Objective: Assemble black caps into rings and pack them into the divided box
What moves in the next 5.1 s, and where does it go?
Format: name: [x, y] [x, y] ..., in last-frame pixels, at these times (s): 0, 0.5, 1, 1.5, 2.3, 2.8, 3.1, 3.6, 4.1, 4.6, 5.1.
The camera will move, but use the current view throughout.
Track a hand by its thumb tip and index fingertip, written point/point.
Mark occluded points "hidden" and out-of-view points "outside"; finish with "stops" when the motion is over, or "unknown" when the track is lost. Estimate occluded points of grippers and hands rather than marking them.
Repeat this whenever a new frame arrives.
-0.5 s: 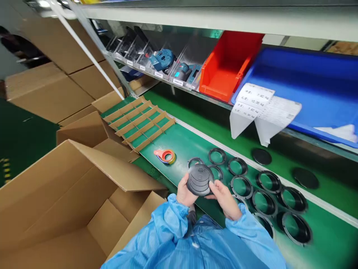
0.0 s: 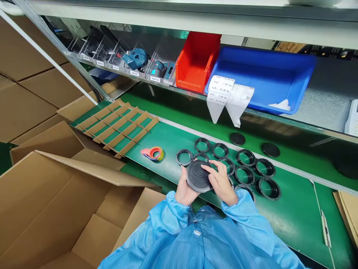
black round vent cap: [199, 176] [222, 186] [216, 185] [187, 164] [180, 160] [183, 159] stops
black round vent cap: [237, 139] [237, 139] [237, 139] [237, 139] [237, 139] [229, 132] [203, 167] [217, 195] [222, 203] [221, 198] [213, 186]
left hand: [184, 166]/[197, 161] [217, 178]/[230, 173] [210, 179]/[228, 179] [176, 170]/[185, 168] [172, 180]/[174, 177] [187, 181]/[186, 178] [202, 165]/[200, 159] [206, 187]/[213, 178] [212, 195]/[220, 184] [212, 188]/[218, 180] [201, 176]/[209, 169]
right hand: [210, 175]/[202, 168] [254, 185]/[235, 183] [242, 196]/[227, 183] [186, 176]/[183, 156] [183, 149]/[183, 142] [229, 134]/[231, 136] [213, 169]/[212, 174] [235, 189]/[225, 186] [245, 194]/[233, 185] [237, 192]/[224, 194] [232, 175]/[218, 179]

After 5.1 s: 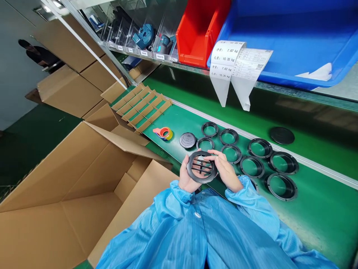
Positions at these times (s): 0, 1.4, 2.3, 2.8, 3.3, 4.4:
black round vent cap: [202, 167] [201, 148] [207, 151] stops
black round vent cap: [282, 135] [282, 135] [271, 128] [208, 157] [206, 178] [199, 170]
left hand: [188, 155]/[201, 151] [183, 153]/[185, 153] [185, 163]/[186, 161] [196, 147]/[203, 143] [195, 169]/[208, 165] [190, 160]/[201, 162]
right hand: [216, 159]/[205, 160] [195, 151]/[201, 137] [273, 123]/[277, 128] [217, 164]/[221, 166] [217, 181]/[208, 174] [207, 181]/[199, 168]

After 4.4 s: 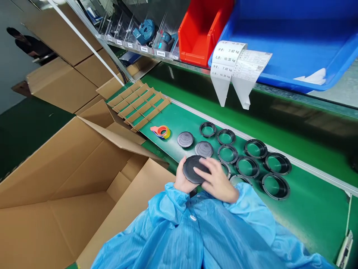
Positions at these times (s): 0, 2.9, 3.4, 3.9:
black round vent cap: [196, 169] [208, 133] stops
flat cardboard sheet: hidden hidden [105, 204] [0, 250]

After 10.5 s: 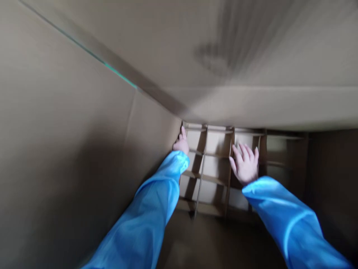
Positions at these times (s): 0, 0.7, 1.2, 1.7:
left hand: [181, 142]/[181, 127] [182, 158]/[183, 144] [191, 146]/[189, 134] [192, 209]/[193, 199]
right hand: [231, 157]/[233, 146] [219, 198]/[214, 187] [202, 194]/[200, 179] [199, 194]/[201, 184]

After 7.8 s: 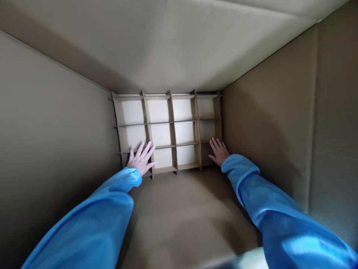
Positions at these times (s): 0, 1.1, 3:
cardboard divider grid: [171, 132] [185, 147] [185, 147]
left hand: [154, 161]/[154, 146] outside/[150, 255] unknown
right hand: [210, 155]/[210, 142] [306, 176]/[286, 157] outside

